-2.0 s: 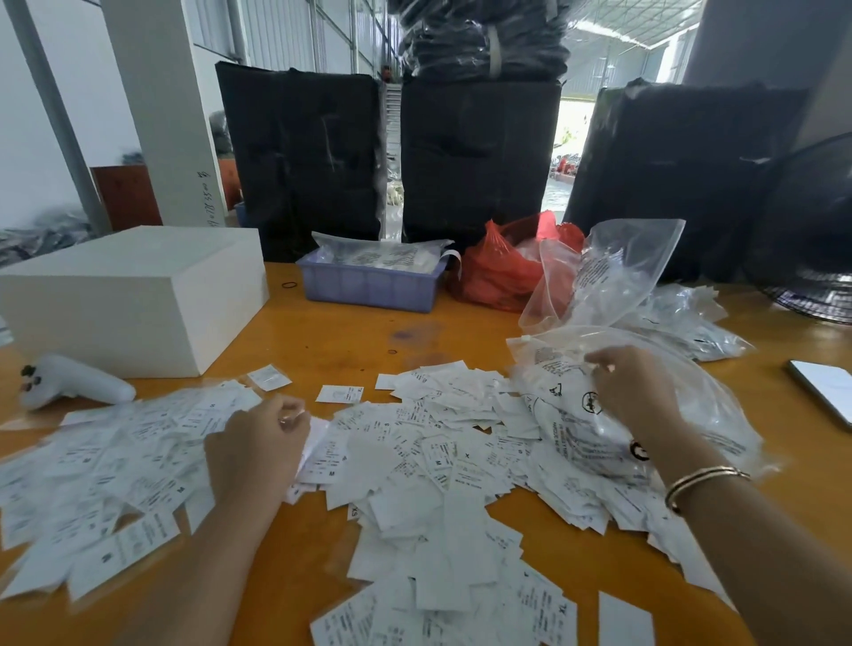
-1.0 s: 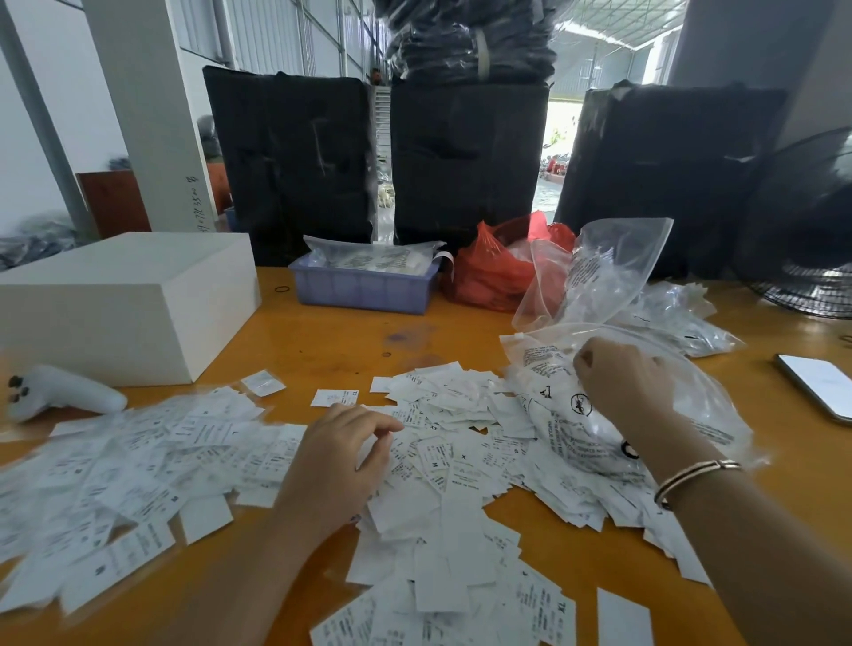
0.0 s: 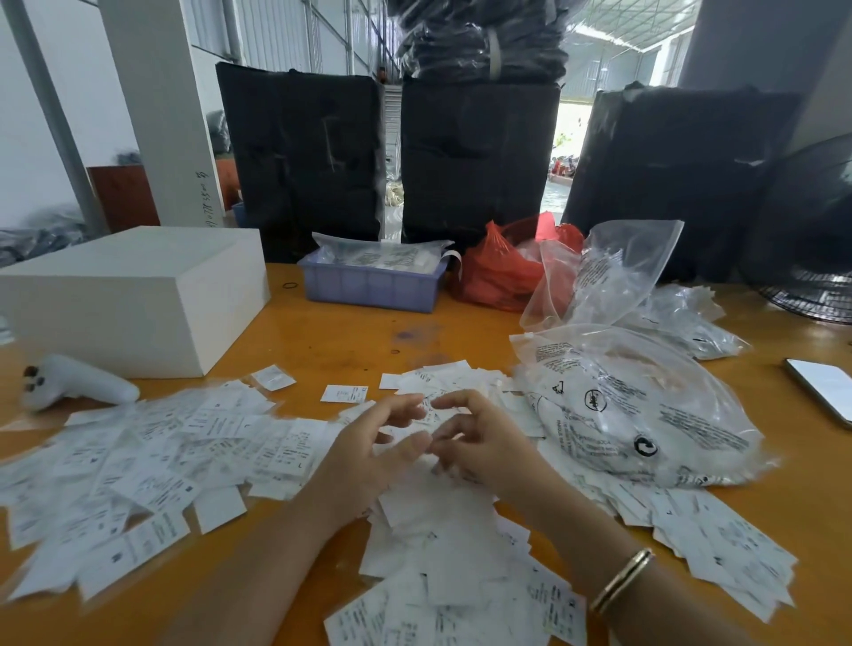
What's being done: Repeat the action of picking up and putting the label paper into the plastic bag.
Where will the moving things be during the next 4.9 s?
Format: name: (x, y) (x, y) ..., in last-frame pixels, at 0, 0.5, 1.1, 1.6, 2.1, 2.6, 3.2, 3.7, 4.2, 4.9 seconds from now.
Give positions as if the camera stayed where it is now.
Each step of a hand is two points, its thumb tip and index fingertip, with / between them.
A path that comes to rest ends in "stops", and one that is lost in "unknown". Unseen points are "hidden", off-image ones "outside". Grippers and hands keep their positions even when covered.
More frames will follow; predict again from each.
small clear plastic bag: (423, 420) (391, 449) (393, 448) (419, 453) (396, 451) (413, 461) (410, 460) (407, 458) stops
small white printed label: hidden (458, 449) (460, 403) (439, 434) (479, 418) (462, 407) (455, 415) (468, 408) (447, 421) (413, 449)
left hand: (433, 431)/(432, 402) (400, 420)/(402, 409) (408, 409)/(413, 415) (433, 431)/(436, 423) (402, 410)/(405, 407) (434, 444)/(430, 438) (430, 438)/(424, 432) (425, 432)/(422, 432) (426, 433)/(423, 431) (422, 420)/(425, 420)
right hand: (426, 442)/(429, 406) (442, 456)/(445, 429) (461, 407)/(462, 395) (436, 418)/(432, 426) (461, 418)/(459, 387) (466, 406)/(468, 398) (462, 411)/(461, 404) (479, 403)/(474, 395) (464, 415)/(452, 406) (445, 430)/(432, 430)

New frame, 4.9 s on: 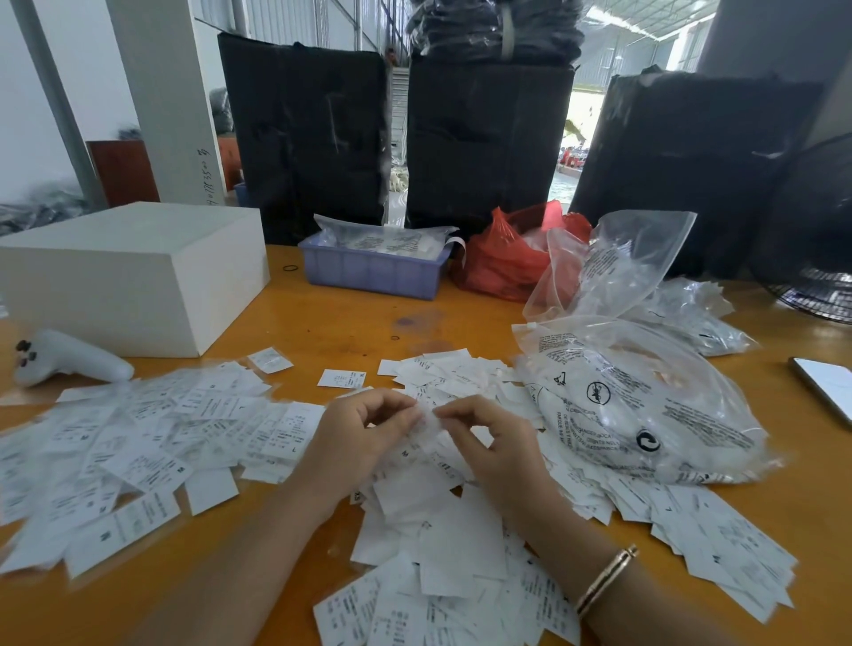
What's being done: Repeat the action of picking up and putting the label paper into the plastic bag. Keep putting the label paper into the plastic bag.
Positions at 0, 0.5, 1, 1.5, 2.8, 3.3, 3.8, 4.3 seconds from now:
small clear plastic bag: (406, 440) (319, 399) hidden hidden hidden hidden hidden hidden
small white printed label: (410, 437) (319, 399) hidden hidden hidden hidden hidden hidden
small clear plastic bag: hidden hidden hidden (499, 383) (391, 429) (416, 444) (424, 459) (426, 468)
small white printed label: hidden hidden hidden hidden (477, 408) (492, 423) (490, 435) (481, 411)
left hand: (420, 408)/(423, 408) (318, 364)/(318, 360) (357, 402)/(363, 388) (424, 418)/(430, 396) (403, 391)/(403, 391) (438, 418)/(423, 416) (449, 440)/(433, 416) (453, 451)/(439, 428)
right hand: (444, 419)/(430, 418) (618, 343)/(598, 326) (617, 379)/(621, 395) (503, 384)/(499, 383) (483, 408)/(481, 395) (484, 421)/(467, 376) (489, 398)/(449, 385) (457, 409)/(474, 358)

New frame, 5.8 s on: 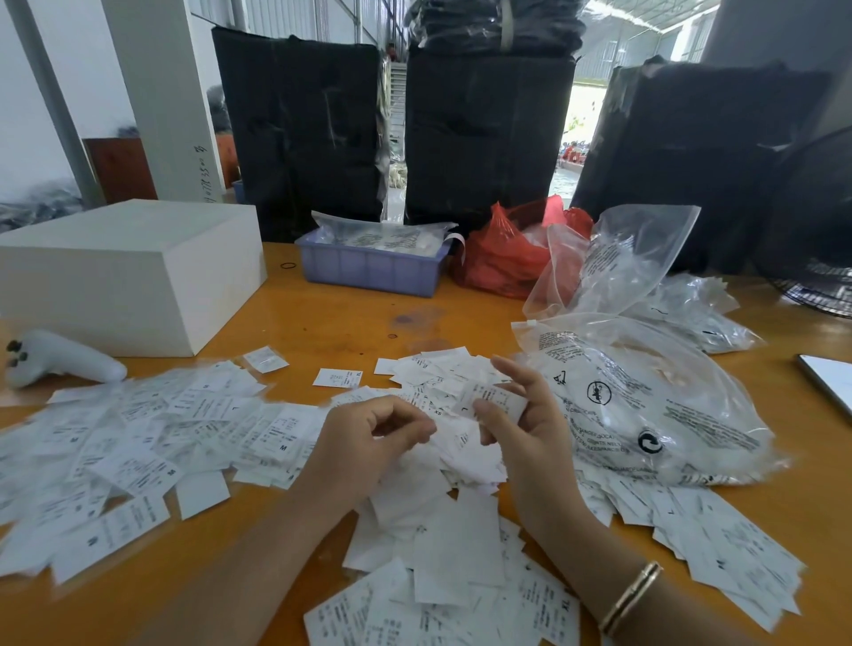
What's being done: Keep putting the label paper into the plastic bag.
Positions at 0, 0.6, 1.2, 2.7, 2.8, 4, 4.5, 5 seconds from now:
small clear plastic bag: (414, 454) (418, 456) (418, 456) (417, 456) (417, 456) (403, 438) (317, 436) hidden
small white printed label: (491, 404) (463, 424) (460, 425) (461, 423) (461, 425) (403, 436) (319, 438) hidden
left hand: (437, 425)/(437, 423) (440, 432)/(440, 432) (441, 432)/(434, 433) (441, 435)/(436, 436) (441, 434)/(435, 436) (412, 412)/(411, 398) (303, 397)/(297, 370) (345, 400)/(345, 380)
right hand: (474, 402)/(488, 361) (448, 420)/(450, 375) (443, 425)/(440, 393) (446, 420)/(439, 404) (447, 422)/(440, 407) (443, 435)/(414, 407) (625, 392)/(608, 387) (625, 353)/(620, 380)

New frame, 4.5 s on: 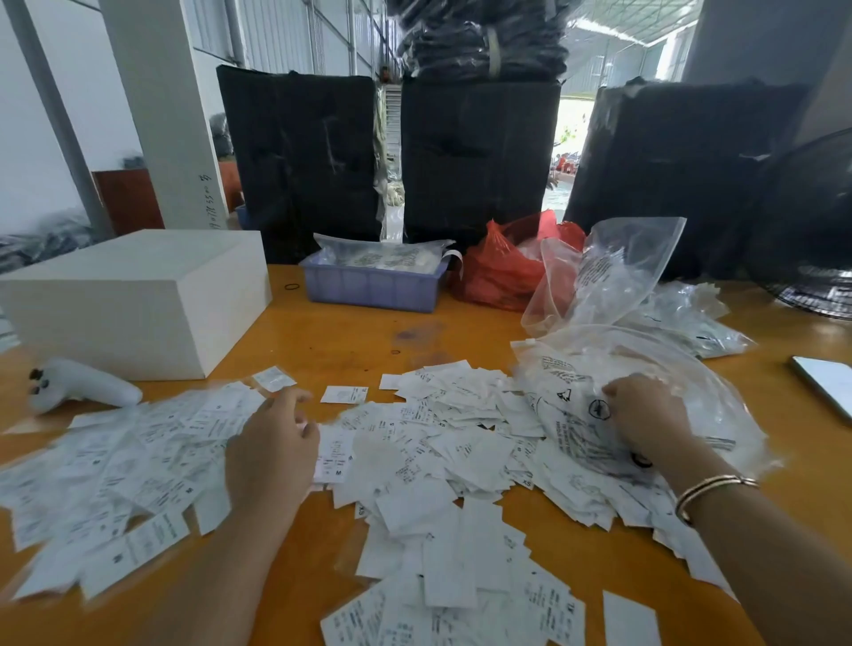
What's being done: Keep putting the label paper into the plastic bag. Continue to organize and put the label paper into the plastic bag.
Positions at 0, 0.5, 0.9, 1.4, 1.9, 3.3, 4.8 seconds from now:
small clear plastic bag: hidden hidden (428, 415) (382, 441) (377, 436) (417, 449) (411, 443)
white XXL label: hidden hidden hidden hidden (475, 462) (437, 409) (472, 399)
left hand: (312, 414)/(306, 388) (353, 416)/(352, 396) (429, 422)/(427, 393) (386, 400)/(384, 400) (374, 397)/(386, 393) (428, 425)/(430, 429) (429, 427)/(425, 411)
right hand: (622, 398)/(607, 394) (620, 361)/(616, 387) (442, 404)/(438, 412) (467, 428)/(458, 410) (462, 459)/(465, 432) (437, 422)/(431, 430) (453, 409)/(448, 429)

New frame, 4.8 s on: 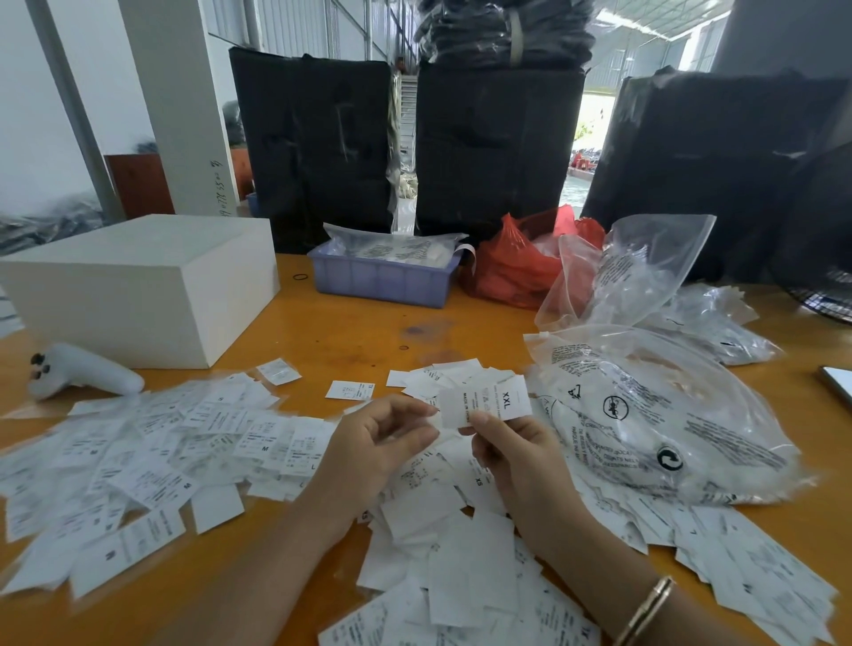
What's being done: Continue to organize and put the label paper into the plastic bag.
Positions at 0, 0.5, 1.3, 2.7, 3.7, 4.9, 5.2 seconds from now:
small clear plastic bag: (419, 446) (419, 445) (418, 445) (428, 450) (332, 406) (305, 437) (298, 444)
white XXL label: (485, 402) (482, 403) (481, 404) (461, 422) (332, 402) (305, 436) (298, 444)
left hand: (438, 431)/(435, 412) (436, 431)/(434, 411) (432, 427)/(430, 409) (437, 425)/(440, 427) (334, 383)/(324, 376) (395, 431)/(401, 431) (407, 425)/(420, 421)
right hand: (464, 412)/(459, 433) (471, 419)/(459, 437) (467, 419)/(464, 424) (438, 432)/(446, 453) (500, 391)/(490, 383) (645, 390)/(628, 373) (559, 372)/(554, 364)

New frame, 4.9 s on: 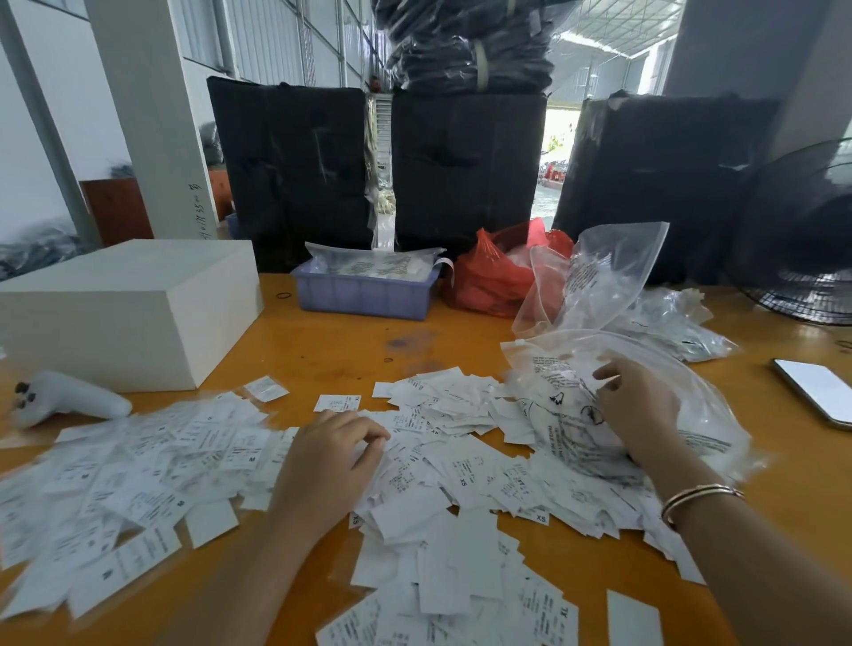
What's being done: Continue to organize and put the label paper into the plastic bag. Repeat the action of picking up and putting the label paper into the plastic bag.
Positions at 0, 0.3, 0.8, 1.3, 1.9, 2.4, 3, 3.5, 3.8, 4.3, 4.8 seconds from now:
small clear plastic bag: hidden (517, 381) (426, 441) (388, 453) (415, 470) (419, 478) (399, 459) (407, 472) (401, 458) (406, 454) (343, 436)
small white printed label: hidden hidden hidden (477, 468) (461, 429) (442, 441) (442, 432) (444, 456) (420, 432) (409, 451) (343, 433)
left hand: (382, 439)/(387, 439) (393, 432)/(405, 428) (425, 445)/(423, 447) (396, 423)/(404, 417) (430, 447)/(438, 441) (433, 460)/(444, 456) (413, 432)/(418, 432) (426, 447)/(428, 452) (422, 435)/(421, 441) (416, 433)/(417, 431) (357, 405)/(358, 408)
right hand: (613, 388)/(597, 374) (531, 375)/(526, 368) (445, 439)/(436, 415) (454, 476)/(457, 453) (456, 420)/(449, 411) (448, 440)/(441, 433) (457, 426)/(452, 406) (456, 439)/(437, 448) (438, 436)/(444, 423) (448, 448)/(431, 392) (555, 363)/(539, 333)

